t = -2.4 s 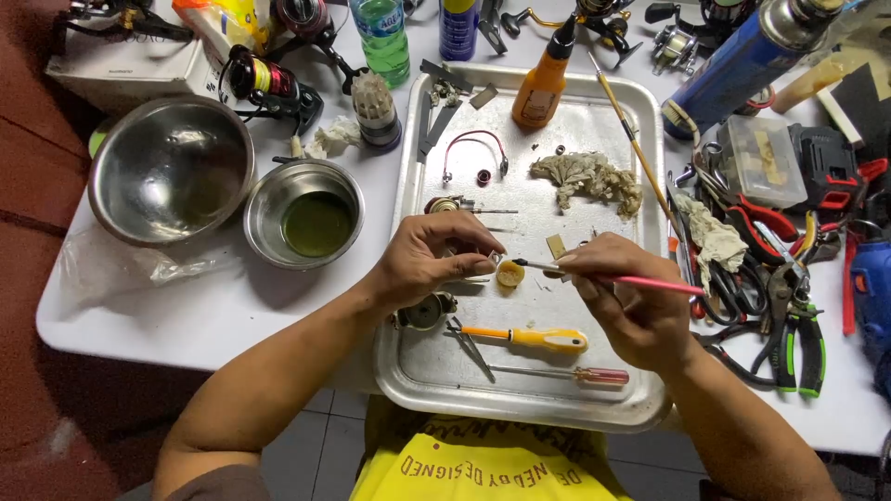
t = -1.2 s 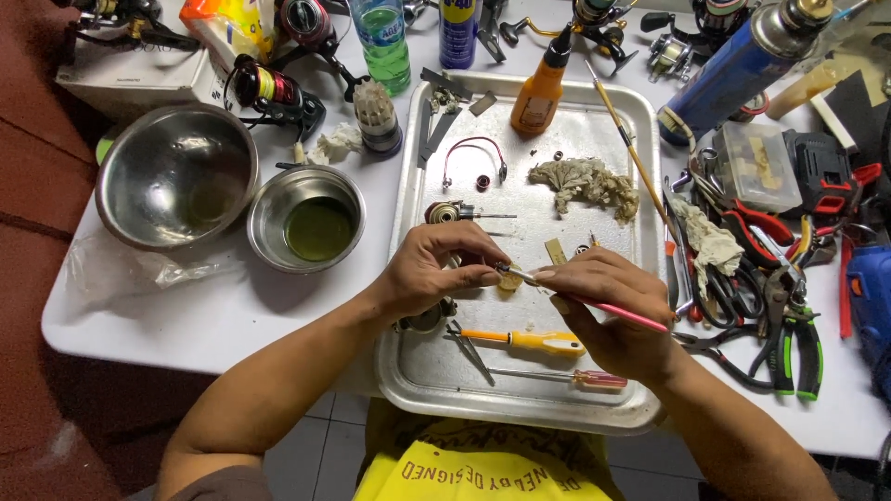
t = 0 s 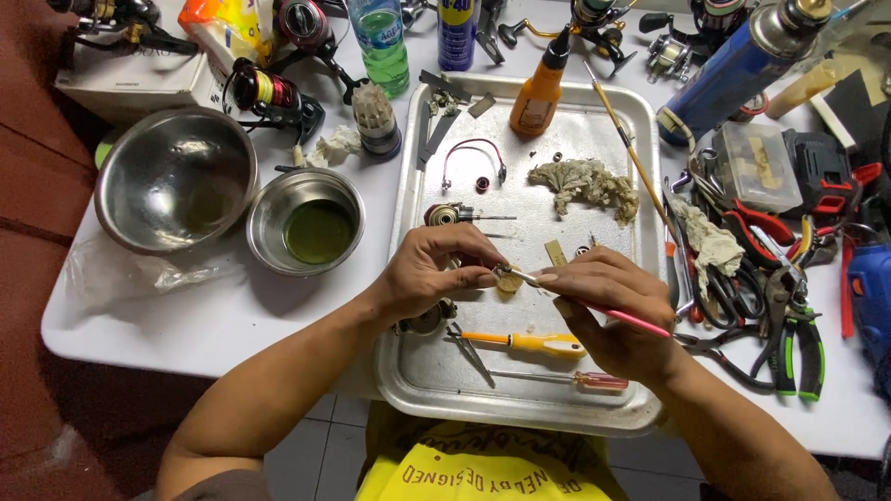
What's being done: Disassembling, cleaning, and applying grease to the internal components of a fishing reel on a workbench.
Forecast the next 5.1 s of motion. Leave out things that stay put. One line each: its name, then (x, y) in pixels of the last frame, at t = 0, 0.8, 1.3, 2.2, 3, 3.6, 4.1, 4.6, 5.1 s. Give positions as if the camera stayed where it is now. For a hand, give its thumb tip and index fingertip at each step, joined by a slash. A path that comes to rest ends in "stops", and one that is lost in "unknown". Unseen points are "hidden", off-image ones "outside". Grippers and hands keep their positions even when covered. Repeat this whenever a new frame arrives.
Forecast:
pink-handled grease brush: (588, 302) (571, 268) (565, 275) (549, 296) (547, 297) (546, 297) (549, 299) (554, 301) (559, 304)
small metal reel part: (500, 271) (479, 248) (469, 245) (457, 280) hidden hidden hidden hidden hidden
round metal reel rotor: (425, 319) (425, 319) (425, 319) (425, 319) (425, 319) (425, 319) (425, 319) (456, 306) (517, 299)
left hand: (498, 282)/(501, 262) (479, 257)/(483, 239) (471, 255)/(476, 237) (466, 275)/(466, 264) (418, 313)/(416, 306) (412, 323)/(408, 306) (386, 305)/(382, 294) (382, 294)/(396, 250) (492, 258)/(539, 250)
right hand: (556, 293)/(538, 284) (579, 290)/(538, 235) (563, 285)/(538, 271) (547, 306)/(548, 294) (546, 308)/(544, 292) (545, 309)/(550, 286) (439, 345)/(426, 294) (470, 334)/(450, 286) (517, 312)/(510, 269)

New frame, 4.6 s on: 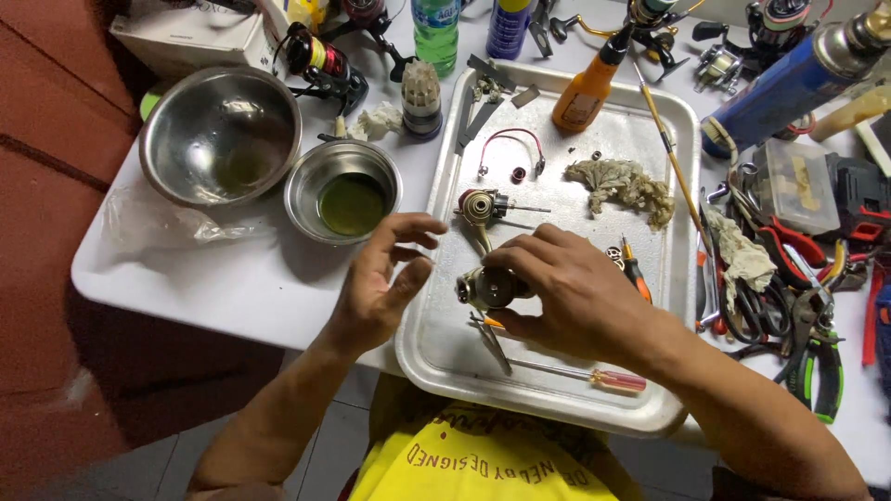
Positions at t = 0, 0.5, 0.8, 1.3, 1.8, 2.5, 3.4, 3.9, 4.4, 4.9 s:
pink-handled grease brush: (590, 292) (601, 293) (601, 293) (601, 293) (601, 293) (601, 293) (601, 293) (599, 280) (669, 234) (614, 225)
round metal reel rotor: (493, 287) (560, 284) (548, 288) (548, 289) (546, 284) (522, 253) (503, 224) (506, 229) (522, 249) (524, 266)
crumpled dirty rag: (621, 188) (621, 188) (621, 188) (621, 188) (621, 188) (623, 165) (637, 170) (642, 161) stops
left hand: (428, 264)/(440, 225) (539, 241)/(578, 241) (529, 249)/(572, 243) (528, 253)/(573, 240) (526, 247)/(575, 229) (499, 196)/(563, 207) (475, 170)/(533, 169) (479, 175)/(535, 178) (498, 194)/(560, 224) (497, 207)/(567, 244)
right hand: (502, 317)/(488, 267) (557, 296)/(555, 254) (549, 297)/(546, 262) (546, 294)/(540, 265) (564, 279)/(555, 257) (627, 176)/(641, 173) (648, 187)/(670, 144) (597, 307)/(601, 296) (650, 248)/(612, 237) (592, 244)/(564, 245)

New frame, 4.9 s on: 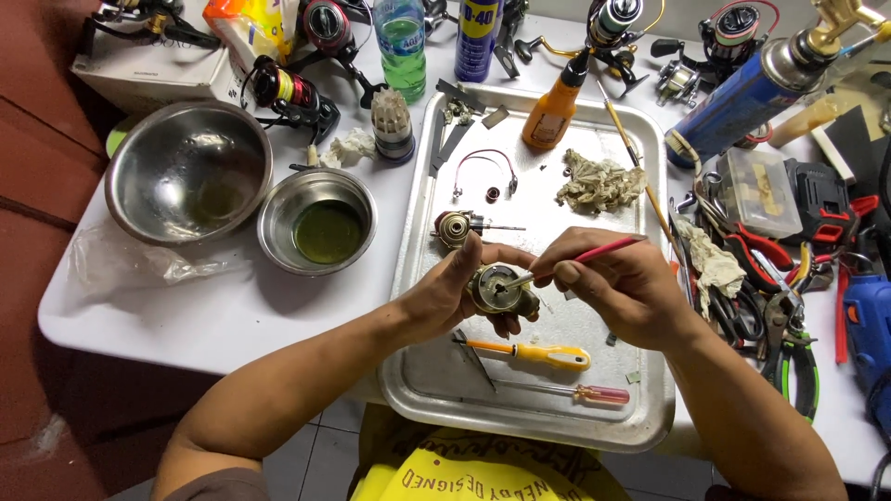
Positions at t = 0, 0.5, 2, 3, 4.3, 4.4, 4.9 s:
pink-handled grease brush: (568, 263) (578, 261) (573, 261) (580, 272) (588, 287) (585, 289) (564, 305)
round metal reel rotor: (498, 289) (499, 289) (500, 290) (502, 291) (475, 241) stops
left hand: (468, 233)/(541, 264) (469, 236)/(540, 266) (470, 236)/(543, 264) (472, 235)/(542, 265) (416, 218)/(508, 203) (421, 227)/(509, 202) (411, 209)/(509, 198)
right hand: (561, 268)/(535, 269) (559, 265)/(534, 265) (554, 266)/(538, 256) (559, 278)/(541, 275) (586, 298)/(584, 277) (584, 302)/(576, 263) (558, 310)/(554, 298)

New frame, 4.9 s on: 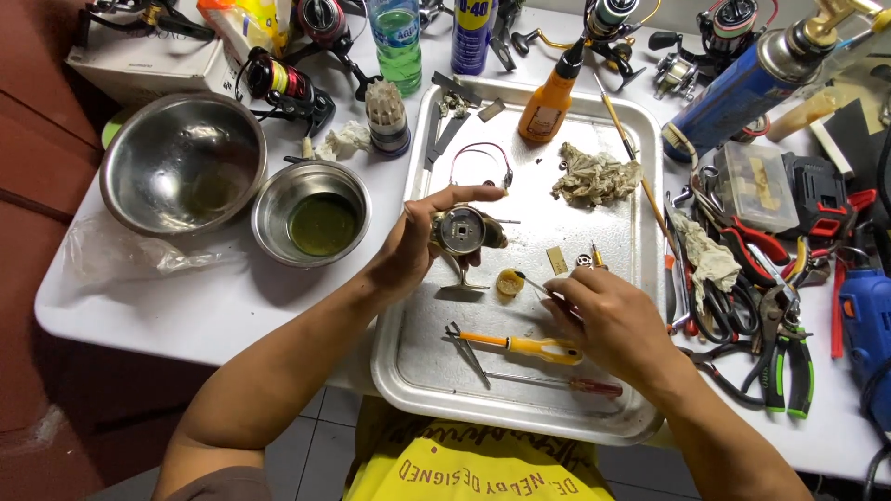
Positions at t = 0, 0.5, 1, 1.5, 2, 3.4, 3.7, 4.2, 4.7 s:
round metal reel rotor: (462, 231) (468, 239) (418, 200) (470, 243) (455, 236) (532, 231) (538, 263) (531, 291) (526, 280)
crumpled dirty rag: (596, 177) (596, 177) (596, 177) (596, 177) (576, 177) (599, 180) stops
left hand: (400, 199)/(501, 189) (413, 187)/(511, 210) (328, 165)/(450, 148) (413, 190)/(501, 197) (396, 171)/(499, 192) (469, 209)/(494, 209) (507, 313)/(501, 228) (506, 304)/(517, 282) (505, 308)/(515, 254)
right hand: (551, 304)/(547, 291) (545, 312)/(542, 292) (537, 303)/(545, 273) (546, 295)/(557, 243) (592, 191)/(589, 164) (533, 265)/(529, 192) (542, 301)/(544, 212) (524, 318)/(518, 237) (541, 282)/(515, 228)

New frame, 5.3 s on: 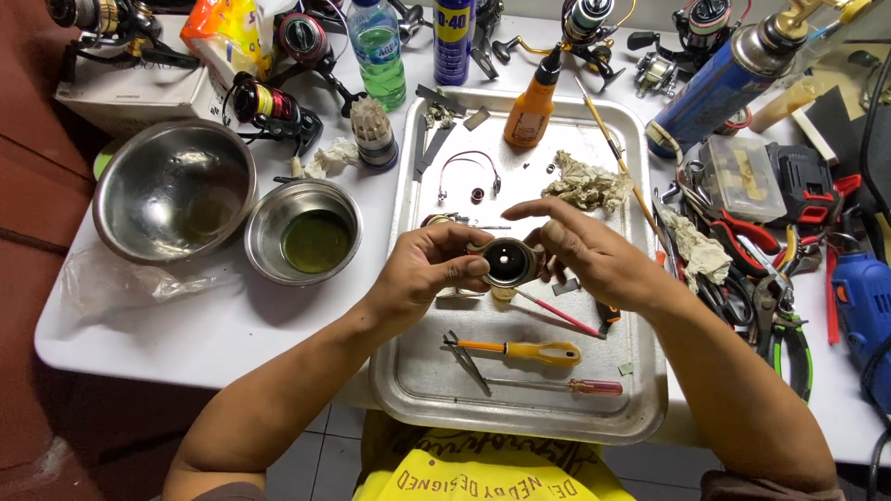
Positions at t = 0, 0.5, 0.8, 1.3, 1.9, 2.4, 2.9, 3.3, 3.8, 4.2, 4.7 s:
pink-handled grease brush: (557, 312) (557, 312) (547, 311) (578, 307) (587, 267) (564, 265) (569, 267) (567, 274) (573, 271) (587, 257) (531, 257)
round metal reel rotor: (507, 262) (505, 257) (502, 254) (494, 245) (504, 256) (504, 258) (504, 259) (509, 269) (513, 279) (512, 278) (480, 219)
left hand: (485, 262)/(489, 240) (481, 250)/(487, 237) (476, 245)/(485, 234) (464, 233)/(475, 242) (478, 253)/(487, 239) (478, 253)/(488, 241) (475, 249)/(488, 248) (481, 254)/(494, 259) (488, 262)/(498, 268) (487, 260)/(496, 266) (449, 209)/(458, 216)
right hand: (544, 218)/(504, 210) (559, 324)/(560, 306) (555, 326)/(561, 310) (584, 322)/(584, 313) (575, 275)/(553, 272) (553, 273)/(527, 263) (558, 276)/(536, 267) (556, 280)/(541, 280) (568, 278)/(543, 287) (573, 267)/(555, 269) (523, 260)/(519, 263)

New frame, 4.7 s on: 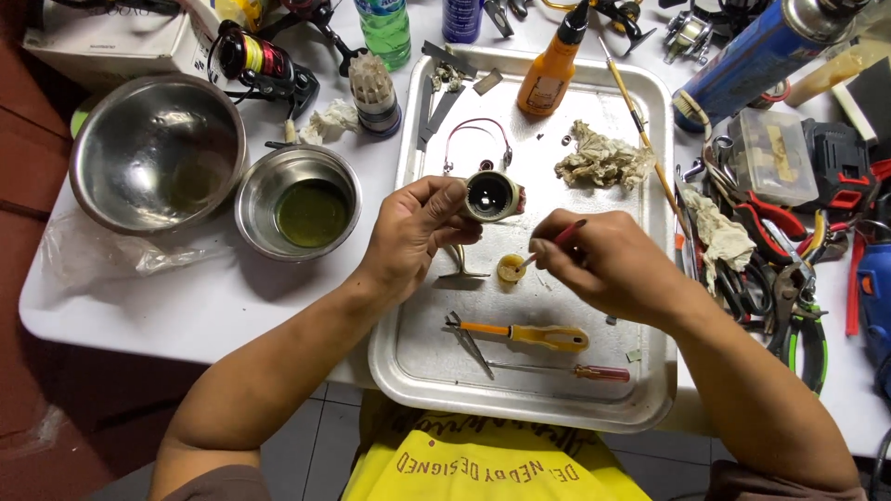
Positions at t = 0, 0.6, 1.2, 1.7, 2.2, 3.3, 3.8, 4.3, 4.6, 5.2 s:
pink-handled grease brush: (551, 244) (541, 246) (600, 240) (601, 233) (589, 242) (583, 259) (575, 273) (567, 266) (574, 258) (578, 245)
round metal reel rotor: (491, 196) (498, 208) (517, 244) (520, 252) (520, 254) (523, 258) (523, 262) (523, 265) (523, 260) (519, 254)
left hand: (459, 184)/(468, 191) (468, 193)/(478, 196) (490, 229)/(498, 235) (493, 235)/(504, 240) (495, 235)/(503, 240) (497, 239)/(502, 247) (502, 243)/(506, 250) (503, 247)/(510, 251) (500, 243)/(507, 248) (494, 238)/(503, 242)
right hand: (538, 244)/(532, 246) (529, 249)/(524, 253) (579, 240)/(564, 233) (583, 232)/(567, 234) (572, 240)/(560, 240) (560, 258)/(556, 258) (562, 268)/(545, 268) (542, 274)/(555, 265) (550, 265)/(546, 255) (558, 249)/(554, 243)

